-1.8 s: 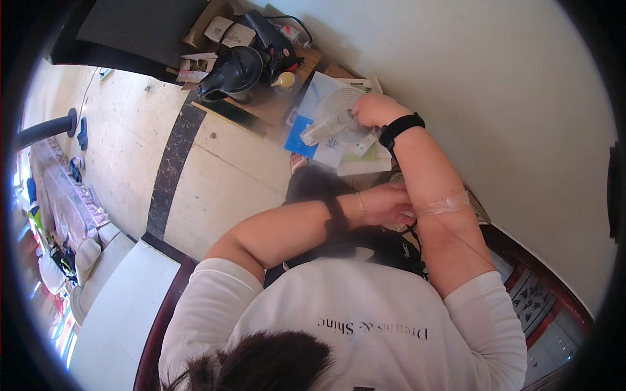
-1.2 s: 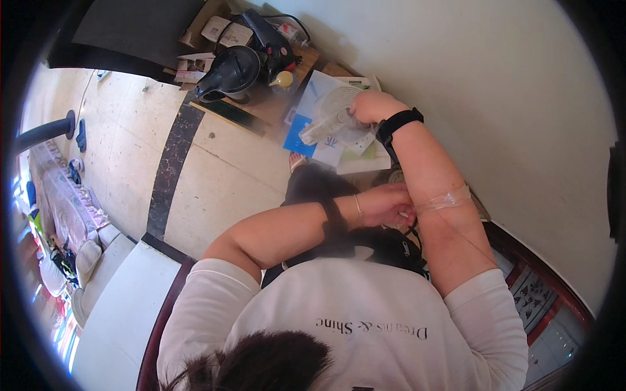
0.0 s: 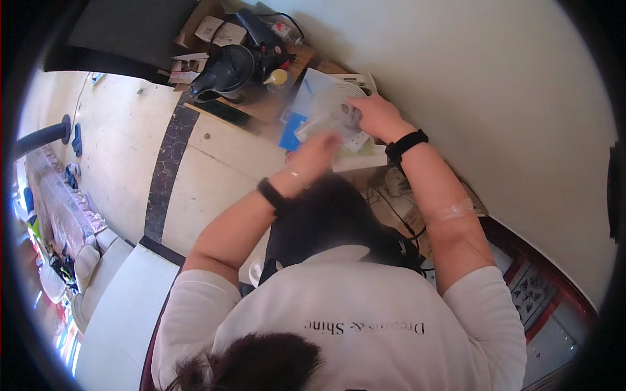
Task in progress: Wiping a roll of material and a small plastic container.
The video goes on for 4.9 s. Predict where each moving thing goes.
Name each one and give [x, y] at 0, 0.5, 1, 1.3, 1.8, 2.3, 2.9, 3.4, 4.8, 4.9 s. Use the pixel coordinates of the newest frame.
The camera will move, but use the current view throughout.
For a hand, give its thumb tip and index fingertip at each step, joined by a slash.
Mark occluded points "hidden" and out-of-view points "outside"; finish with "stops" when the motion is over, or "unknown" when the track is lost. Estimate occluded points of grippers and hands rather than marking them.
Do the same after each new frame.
grey cleaning cloth: [351, 114] [359, 122] [359, 123] [360, 113] [329, 107] [350, 109] [341, 127] [367, 115] [350, 109] [349, 108]
left hand: [336, 148]/[339, 143] [378, 276]/[417, 272] [338, 326]/[370, 364] [299, 147]/[304, 120] [309, 141]/[307, 121] [308, 142]/[307, 121] [304, 142]/[302, 122] [304, 138]/[301, 119] [297, 91]/[296, 97] [299, 91]/[296, 97]
right hand: [363, 118]/[352, 104] [370, 138]/[356, 113] [366, 136]/[356, 114] [367, 124]/[356, 99] [336, 120]/[324, 110] [348, 128]/[338, 114] [356, 144]/[342, 134] [363, 132]/[354, 119] [341, 127]/[349, 107] [341, 128]/[347, 109]

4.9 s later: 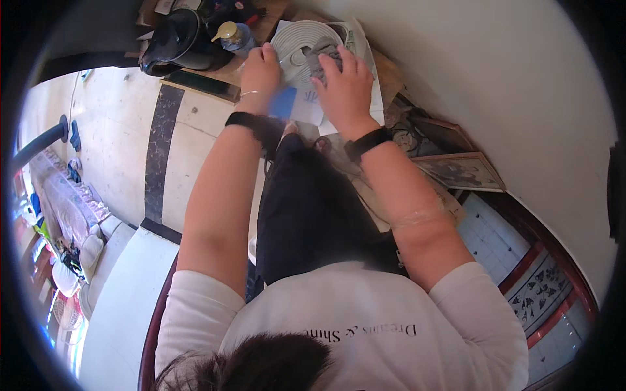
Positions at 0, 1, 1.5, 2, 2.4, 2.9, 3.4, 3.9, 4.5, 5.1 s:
cream jug with round ribbed lid: [304, 52] [310, 50] [306, 41] [320, 52] [322, 51] [333, 62] [328, 55] [330, 62] [335, 53] [338, 59]
grey cleaning cloth: [324, 57] [310, 93] [318, 42] [322, 60] [318, 62] [355, 38] [327, 44] [327, 47] [320, 54] [346, 27]
left hand: [263, 45]/[265, 54] [271, 43]/[268, 53] [274, 41]/[271, 50] [287, 51]/[284, 58] [300, 62]/[298, 61] [299, 65]/[301, 62] [303, 69]/[305, 63] [302, 66]/[304, 62] [301, 66]/[301, 62] [301, 59]/[304, 58]
right hand: [316, 81]/[320, 57] [315, 113]/[302, 101] [326, 59]/[316, 43] [327, 78]/[314, 63] [325, 67]/[316, 51] [343, 54]/[339, 37] [330, 63]/[326, 47] [334, 60]/[322, 47] [318, 76]/[305, 59] [345, 50]/[332, 35]

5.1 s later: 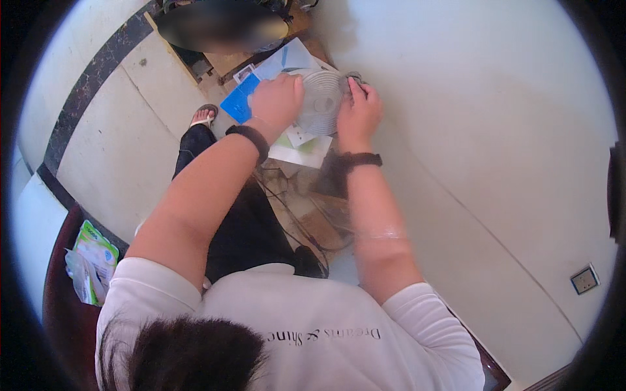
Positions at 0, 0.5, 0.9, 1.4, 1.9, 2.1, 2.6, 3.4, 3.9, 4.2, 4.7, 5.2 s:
cream jug with round ribbed lid: [321, 100] [322, 87] [325, 90] [321, 99] [319, 96] [319, 96] [318, 98] [313, 91] [311, 93] [310, 94] [313, 96] [318, 96]
grey cleaning cloth: [351, 83] [315, 93] [319, 97] [353, 92] [346, 87] [338, 95] [350, 93] [305, 98] [278, 96] [337, 93] [321, 100] [295, 107]
left hand: [297, 84]/[295, 83] [298, 79]/[293, 80] [301, 76]/[292, 79] [301, 73]/[292, 77] [298, 72]/[290, 75] [297, 70]/[288, 76] [276, 104]/[272, 87] [268, 111]/[268, 97] [267, 111]/[267, 104] [275, 116]/[280, 102] stops
right hand: [336, 100]/[336, 83] [318, 109]/[314, 91] [326, 115]/[322, 96] [346, 107]/[345, 91] [343, 106]/[341, 91] [331, 109]/[328, 92] [343, 108]/[345, 88] [287, 117]/[294, 96] [276, 116]/[281, 94] [318, 111]/[317, 93] [318, 119]/[314, 100] [294, 129]/[284, 111]

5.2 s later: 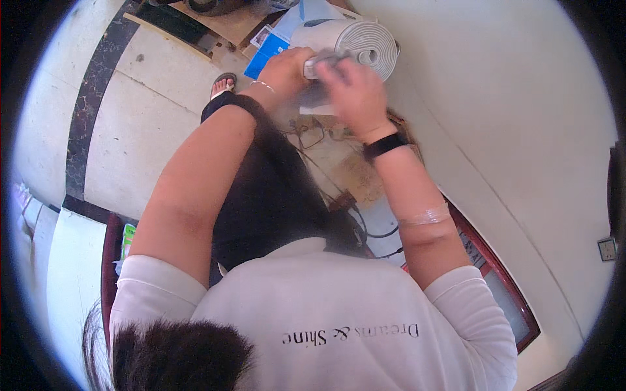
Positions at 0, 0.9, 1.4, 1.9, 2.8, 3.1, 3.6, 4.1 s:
cream jug with round ribbed lid: [352, 49] [347, 49] [335, 47] [335, 45] [350, 42] [344, 45] [340, 41] [313, 35]
grey cleaning cloth: [333, 65] [352, 51] [365, 35] [348, 29] [336, 53] [365, 45] [388, 48] [316, 85]
left hand: [311, 76]/[316, 59] [309, 78]/[316, 65] [309, 76]/[311, 63] [308, 72]/[310, 63] [311, 71]/[312, 57] [308, 71]/[305, 57] [294, 68]/[290, 52] [272, 63]/[265, 47]
right hand: [336, 86]/[322, 70] [347, 67]/[347, 42] [357, 54]/[355, 30] [343, 39]/[344, 29] [344, 80]/[331, 59] [359, 62]/[360, 40] [377, 62]/[379, 44] [323, 80]/[320, 63]

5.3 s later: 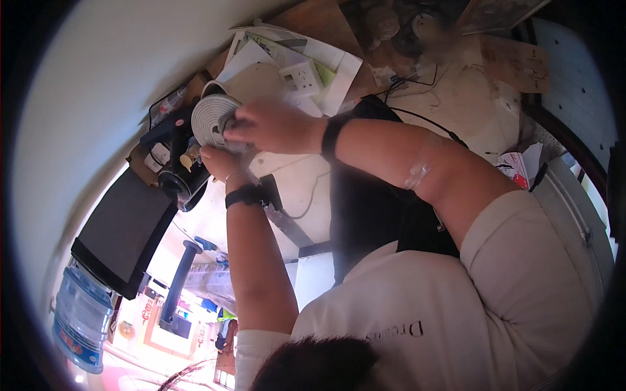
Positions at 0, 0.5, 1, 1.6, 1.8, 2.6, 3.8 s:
cream jug with round ribbed lid: [238, 106] [239, 109] [238, 111] [237, 123] [235, 124] [235, 127] [234, 112]
grey cleaning cloth: [235, 132] [269, 80] [270, 80] [250, 112] [262, 97] [247, 109] [330, 97]
left hand: [202, 145]/[211, 145] [211, 152]/[213, 155] [204, 160]/[216, 158] [209, 170]/[218, 162] [208, 169]/[216, 161] [210, 165]/[222, 155] [214, 135]/[224, 134]
right hand: [250, 144]/[233, 144] [276, 86]/[265, 70] [276, 81]/[271, 72] [260, 119]/[246, 104] [265, 105]/[252, 93] [258, 115]/[245, 106] [322, 81]/[319, 76]

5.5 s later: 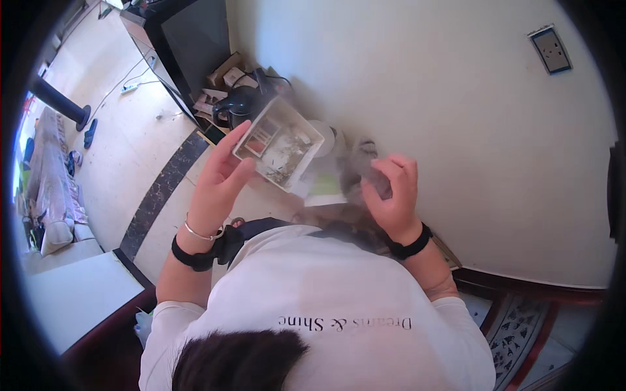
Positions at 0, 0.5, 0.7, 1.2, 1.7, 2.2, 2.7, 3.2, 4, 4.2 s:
grey cleaning cloth: [366, 168] [198, 148] [167, 178] [169, 192] [180, 171] [195, 204] [167, 194] [157, 200] [155, 207] [168, 209]
small white plastic container: [280, 143] [194, 140] [175, 149] [157, 157] [188, 148] [197, 152] [183, 143] [178, 146] [172, 157] [179, 168]
left hand: [250, 162]/[246, 127] [177, 171]/[166, 138] [156, 184]/[145, 153] [142, 187]/[131, 159] [159, 184]/[149, 155] [169, 190]/[163, 163] [156, 174]/[159, 149] [148, 174]/[156, 150] [142, 181]/[150, 159] [148, 180]/[158, 161]
right hand: [367, 181]/[374, 164] [210, 173]/[197, 155] [184, 190]/[171, 178] [173, 177]/[167, 165] [182, 193]/[178, 184] [206, 182]/[199, 170] [167, 162]/[161, 148] [161, 173]/[152, 162] [161, 200]/[152, 192] [176, 209]/[166, 203]

